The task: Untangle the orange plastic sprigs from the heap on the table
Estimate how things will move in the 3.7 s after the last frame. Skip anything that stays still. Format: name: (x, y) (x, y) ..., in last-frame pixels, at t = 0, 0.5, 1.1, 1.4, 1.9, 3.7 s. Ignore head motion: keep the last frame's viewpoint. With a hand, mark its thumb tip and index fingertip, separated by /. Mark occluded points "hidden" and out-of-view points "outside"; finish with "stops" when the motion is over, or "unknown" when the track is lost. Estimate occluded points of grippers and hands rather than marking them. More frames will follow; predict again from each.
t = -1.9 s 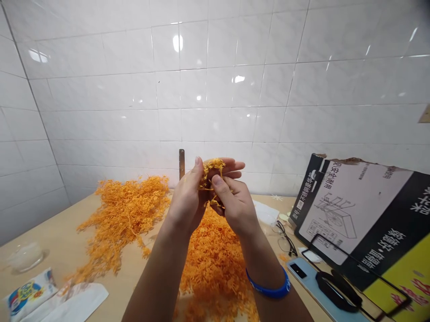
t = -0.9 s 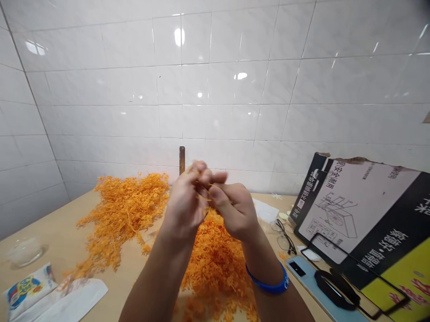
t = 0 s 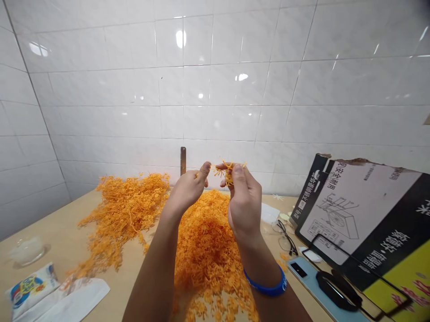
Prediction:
orange plastic sprig: (228, 174) (229, 169) (225, 164) (222, 168) (214, 164) (305, 183)
left hand: (211, 163)/(205, 187) (207, 168)/(207, 170) (210, 161)/(219, 164) (232, 181)/(235, 165) (213, 159)/(223, 150) (197, 191)/(202, 177)
right hand: (236, 165)/(219, 168) (233, 165)/(226, 163) (229, 166)/(232, 166) (225, 168)/(232, 165) (211, 171)/(210, 172) (281, 196)/(275, 186)

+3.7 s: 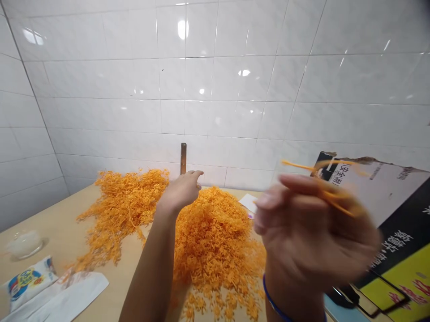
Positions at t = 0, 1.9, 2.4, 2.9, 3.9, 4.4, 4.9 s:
orange plastic sprig: hidden hidden hidden hidden hidden (154, 238) (197, 175)
left hand: (199, 187)/(204, 173) (211, 181)/(212, 184) (53, 146)/(81, 152) (144, 198)/(144, 195) (142, 210)/(140, 204) stops
right hand: (296, 192)/(291, 181) (243, 237)/(223, 208) unknown

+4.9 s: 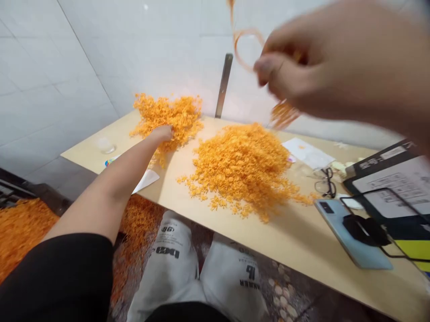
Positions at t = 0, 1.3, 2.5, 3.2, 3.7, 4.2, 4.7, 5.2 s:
orange plastic sprig: (259, 63) hidden (355, 42) (308, 44) (310, 44) (304, 73) (321, 49) (322, 57)

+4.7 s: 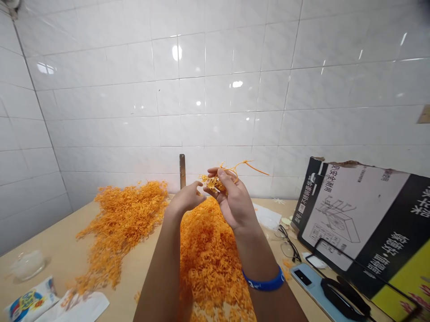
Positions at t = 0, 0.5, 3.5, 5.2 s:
left hand: (207, 197)/(204, 189) (199, 163)/(211, 165) unknown

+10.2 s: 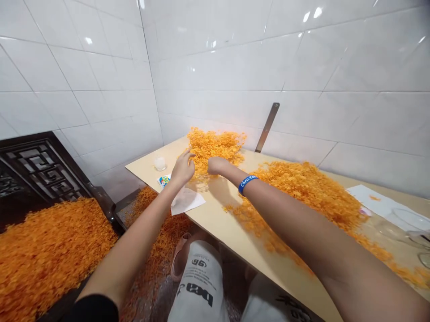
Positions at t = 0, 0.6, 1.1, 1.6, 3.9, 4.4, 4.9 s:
orange plastic sprig: hidden hidden (243, 159) (251, 159) (229, 177) (275, 157) (357, 75)
left hand: (191, 161)/(197, 155) (211, 168)/(207, 160) (210, 170)/(207, 159) (211, 169)/(207, 157) (213, 173)/(211, 163) (212, 170)/(209, 163) unknown
right hand: (206, 173)/(208, 168) (229, 170)/(231, 173) (258, 152)/(256, 159) (265, 150)/(262, 156) (232, 176)/(235, 172) (294, 152)/(295, 158) (390, 48)/(380, 65)

